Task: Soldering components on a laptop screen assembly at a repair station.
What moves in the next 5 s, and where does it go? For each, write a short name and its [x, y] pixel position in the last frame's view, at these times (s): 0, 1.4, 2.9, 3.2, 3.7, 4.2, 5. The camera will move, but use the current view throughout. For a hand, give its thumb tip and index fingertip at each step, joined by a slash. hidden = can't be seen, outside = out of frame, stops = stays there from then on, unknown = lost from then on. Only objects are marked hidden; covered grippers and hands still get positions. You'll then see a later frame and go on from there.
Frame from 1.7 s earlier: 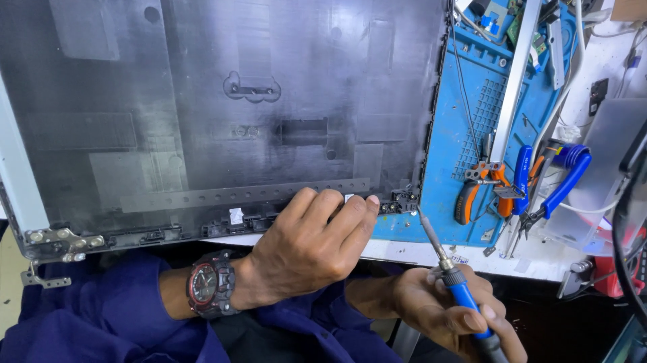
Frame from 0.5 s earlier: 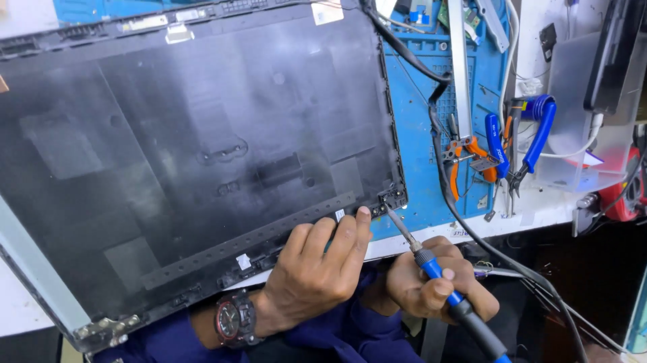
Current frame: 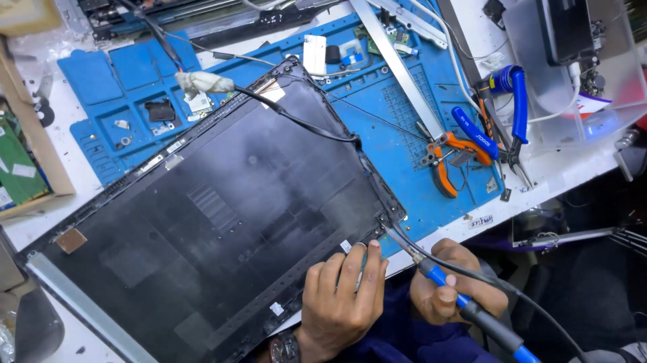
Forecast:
blue and black soldering iron: [463, 302] [465, 301] [491, 269] [483, 271] [481, 270] [483, 268] [480, 284]
left hand: [387, 263]/[376, 246] [398, 259]/[385, 248] [392, 271]/[381, 263] [389, 276]/[379, 269] [388, 286]/[377, 284] stops
right hand: [448, 284]/[455, 286] [446, 282]/[450, 285] [471, 263]/[475, 254] [462, 265]/[468, 257] [459, 264]/[465, 254] [462, 261]/[468, 252] [465, 271]/[474, 265]

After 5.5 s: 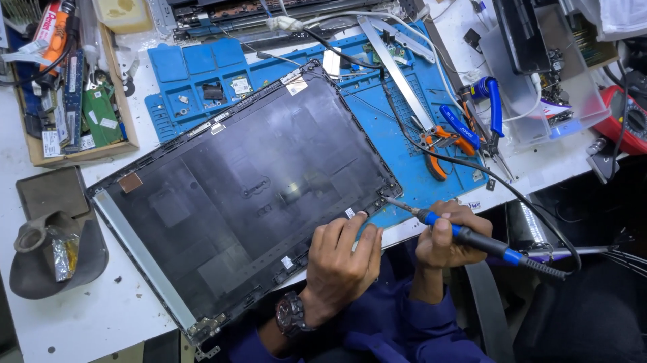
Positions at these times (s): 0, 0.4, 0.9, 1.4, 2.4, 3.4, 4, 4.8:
blue and black soldering iron: [458, 232] [458, 235] [462, 230] [459, 230] [454, 248] [434, 256] [439, 253] [470, 232]
right hand: [444, 218]/[451, 219] [445, 222]/[454, 222] [448, 219]/[456, 219] [446, 217]/[453, 220] [450, 238]/[444, 232] [426, 249]/[428, 238] [430, 243]/[432, 236] [463, 220]/[462, 220]

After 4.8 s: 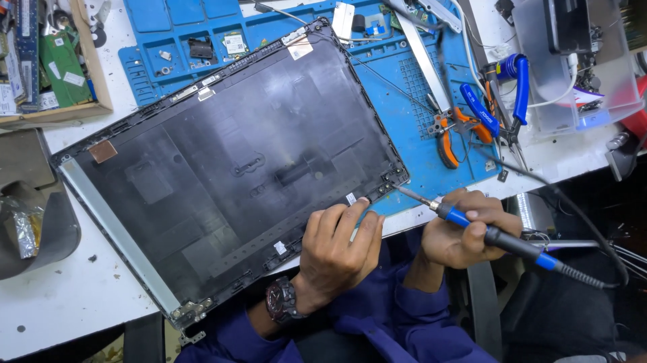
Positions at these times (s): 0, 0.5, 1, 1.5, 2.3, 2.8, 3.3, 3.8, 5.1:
blue and black soldering iron: [483, 231] [471, 230] [470, 228] [468, 226] [479, 240] [466, 232] [507, 234] [486, 162] [460, 78]
left hand: [383, 215]/[372, 217] [384, 214]/[373, 217] [384, 213]/[372, 217] [384, 213]/[372, 217] [383, 213]/[373, 216] [384, 213]/[372, 215] [382, 216]/[375, 216] [384, 222]/[375, 222] [376, 236]/[366, 233]
right hand: [478, 218]/[475, 216] [465, 220]/[464, 216] [463, 219]/[464, 215] [460, 215]/[460, 213] [471, 227]/[477, 226] [460, 215]/[465, 219] [511, 217]/[503, 223] [479, 136]/[483, 156] [430, 72]/[435, 61]

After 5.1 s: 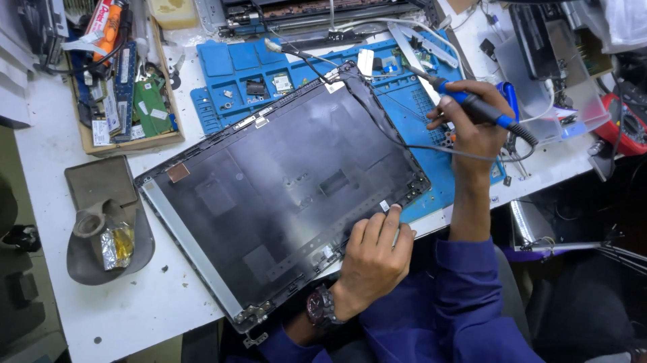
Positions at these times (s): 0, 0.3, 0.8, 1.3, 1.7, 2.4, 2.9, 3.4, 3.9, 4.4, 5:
blue and black soldering iron: [466, 99] [455, 113] [442, 124] [443, 127] [446, 126] [451, 122] [441, 122] [444, 120] [451, 122] [441, 124] [447, 127]
right hand: [442, 96]/[445, 88] [445, 101]/[442, 96] [429, 116]/[428, 106] [426, 117]/[423, 111] [432, 116]/[428, 110] [432, 106]/[439, 110] [423, 106]/[426, 111] [425, 107]/[426, 107] [433, 105]/[436, 105] [422, 114]/[422, 108] [426, 117]/[425, 112]

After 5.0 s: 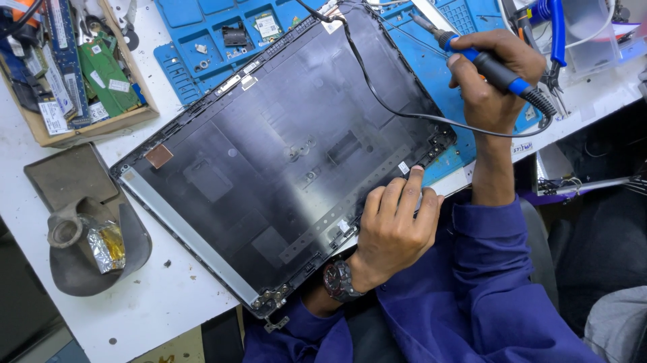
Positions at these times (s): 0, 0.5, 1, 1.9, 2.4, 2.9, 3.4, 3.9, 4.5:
blue and black soldering iron: [481, 61] [487, 56] [478, 59] [474, 62] [497, 56] [486, 58] [475, 54] [471, 58] [467, 59]
right hand: [453, 50]/[452, 44] [462, 45]/[463, 39] [458, 45]/[458, 39] [454, 55]/[451, 46] [479, 31]/[472, 32] [463, 33]/[477, 45] [450, 33]/[452, 34] [449, 36]/[453, 43] [446, 40]/[448, 44]

